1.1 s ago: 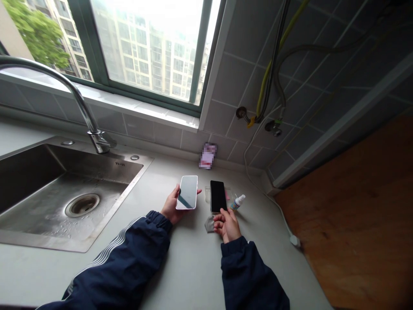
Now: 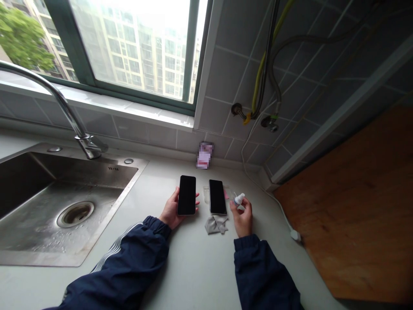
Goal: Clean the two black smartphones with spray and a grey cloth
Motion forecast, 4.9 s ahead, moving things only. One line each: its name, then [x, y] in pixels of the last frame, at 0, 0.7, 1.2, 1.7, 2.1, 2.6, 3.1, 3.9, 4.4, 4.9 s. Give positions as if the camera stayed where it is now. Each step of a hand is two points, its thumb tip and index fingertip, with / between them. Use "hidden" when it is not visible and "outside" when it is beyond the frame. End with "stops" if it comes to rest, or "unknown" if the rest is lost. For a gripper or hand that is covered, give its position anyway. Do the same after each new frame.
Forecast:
black smartphone: [187, 195] [186, 194] [188, 196] [196, 203] [193, 200] stops
small white spray bottle: hidden [221, 217] [208, 217] [210, 223] [216, 219] [245, 209] stops
grey cloth: [216, 225] [216, 225] [216, 225] [216, 225] [216, 225] [216, 225] [216, 225] [212, 225] [213, 225] [206, 217]
left hand: [180, 187]/[193, 189] [180, 187]/[194, 189] [181, 188]/[196, 190] [191, 196]/[204, 197] [186, 192]/[201, 193] [184, 190]/[198, 190] stops

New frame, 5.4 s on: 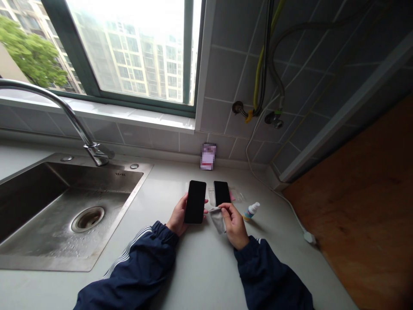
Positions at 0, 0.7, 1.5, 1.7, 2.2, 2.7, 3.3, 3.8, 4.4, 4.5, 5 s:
black smartphone: [196, 202] [196, 203] [197, 207] [197, 207] [202, 218] [202, 219] [200, 217] stops
grey cloth: [217, 219] [219, 206] [204, 203] [205, 202] [210, 196] [204, 200] [203, 202] [203, 201] [201, 202] [204, 200] [209, 195]
left hand: [190, 193]/[203, 194] [189, 193]/[204, 194] [188, 193]/[205, 195] [189, 193]/[205, 196] [199, 197]/[210, 198] [199, 200]/[208, 198] [195, 197]/[205, 195] [195, 198]/[206, 197] [193, 196]/[208, 196] stops
right hand: [222, 208]/[219, 209] [219, 203]/[221, 194] [198, 226]/[192, 215] [200, 225]/[193, 212] [205, 212]/[209, 192] [199, 218]/[207, 194] [196, 222]/[203, 196] [197, 220]/[203, 196] [197, 220]/[203, 196] [198, 219]/[205, 195] [200, 217]/[205, 195]

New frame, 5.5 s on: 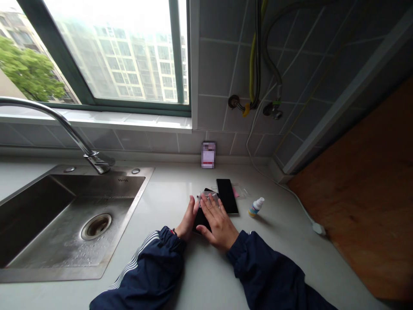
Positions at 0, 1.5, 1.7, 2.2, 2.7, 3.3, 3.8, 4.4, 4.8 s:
black smartphone: [205, 213] [205, 215] [206, 215] [197, 202] [198, 206] [203, 209] [199, 202] [205, 213] [205, 215]
grey cloth: [205, 199] [211, 193] [212, 192] [198, 212] [202, 205] [211, 193] [199, 209] [214, 193] [211, 194]
left hand: [193, 195]/[208, 194] [190, 196]/[208, 193] [191, 197]/[207, 194] [180, 192]/[202, 190] [183, 192]/[202, 190] [189, 193]/[205, 189] [184, 192]/[203, 190] [192, 196]/[209, 193] [194, 197]/[211, 194]
right hand: [199, 224]/[202, 198] [202, 222]/[204, 197] [203, 219]/[208, 195] [194, 245]/[188, 222] [198, 237]/[195, 213] [206, 216]/[209, 194] [194, 245]/[190, 219] [204, 218]/[209, 195] [203, 220]/[208, 195]

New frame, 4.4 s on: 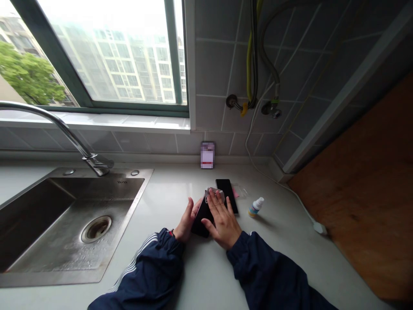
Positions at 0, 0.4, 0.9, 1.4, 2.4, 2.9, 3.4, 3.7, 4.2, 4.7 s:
grey cloth: [213, 194] [210, 195] [207, 200] [211, 195] [213, 193] [212, 194] [211, 195] [208, 198] [203, 204] [202, 206]
right hand: [204, 219]/[208, 196] [203, 221]/[207, 196] [199, 227]/[201, 200] [204, 218]/[207, 196] [207, 213]/[214, 192] unknown

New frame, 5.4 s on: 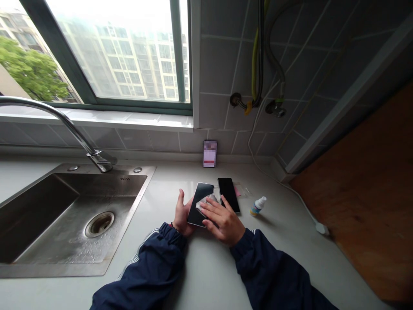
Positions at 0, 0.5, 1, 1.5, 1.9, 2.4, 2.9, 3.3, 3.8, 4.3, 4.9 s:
black smartphone: [201, 205] [207, 213] [206, 213] [203, 205] [200, 203] [203, 204] [204, 208] [200, 205] stops
grey cloth: [206, 202] [218, 190] [212, 196] [203, 208] [200, 211] [206, 204] [214, 193] [208, 205] [205, 208] [204, 209] [200, 208]
left hand: [185, 190]/[206, 190] [197, 195]/[213, 193] [195, 195]/[211, 193] [186, 191]/[210, 194] [183, 192]/[208, 194] [184, 191]/[208, 191] [194, 192]/[209, 191] [187, 191]/[206, 192] [187, 191]/[206, 191] [186, 191]/[206, 191] [183, 192]/[205, 191]
right hand: [206, 221]/[199, 210] [210, 211]/[215, 189] [201, 225]/[201, 200] [194, 243]/[189, 219] [194, 247]/[187, 225] [197, 231]/[195, 207] [209, 212]/[209, 193] [205, 222]/[199, 214] [207, 223]/[198, 222] [205, 225]/[197, 222] [195, 239]/[188, 219]

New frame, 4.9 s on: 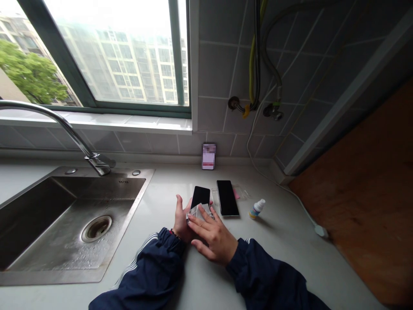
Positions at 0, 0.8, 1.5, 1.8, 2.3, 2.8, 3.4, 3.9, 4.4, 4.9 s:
black smartphone: [199, 206] [207, 217] [207, 217] [206, 215] [204, 210] [205, 213] [202, 208] [196, 204] [202, 209] [203, 208]
grey cloth: [199, 212] [213, 195] [216, 193] [217, 193] [217, 193] [214, 195] [215, 193] [201, 209] [214, 194] [203, 206]
left hand: [182, 195]/[204, 194] [195, 201]/[208, 196] [196, 201]/[210, 196] [193, 199]/[206, 194] [189, 197]/[203, 192] [192, 197]/[207, 193] [189, 195]/[203, 191] [179, 194]/[201, 191] [187, 194]/[204, 191] [188, 194]/[206, 192]
right hand: [194, 243]/[187, 223] [206, 217]/[206, 197] [210, 213]/[211, 193] [212, 211]/[212, 192] [212, 211]/[212, 192] [205, 220]/[207, 197] [209, 214]/[212, 193] [199, 238]/[193, 223] [212, 212]/[209, 196] [202, 227]/[197, 210]

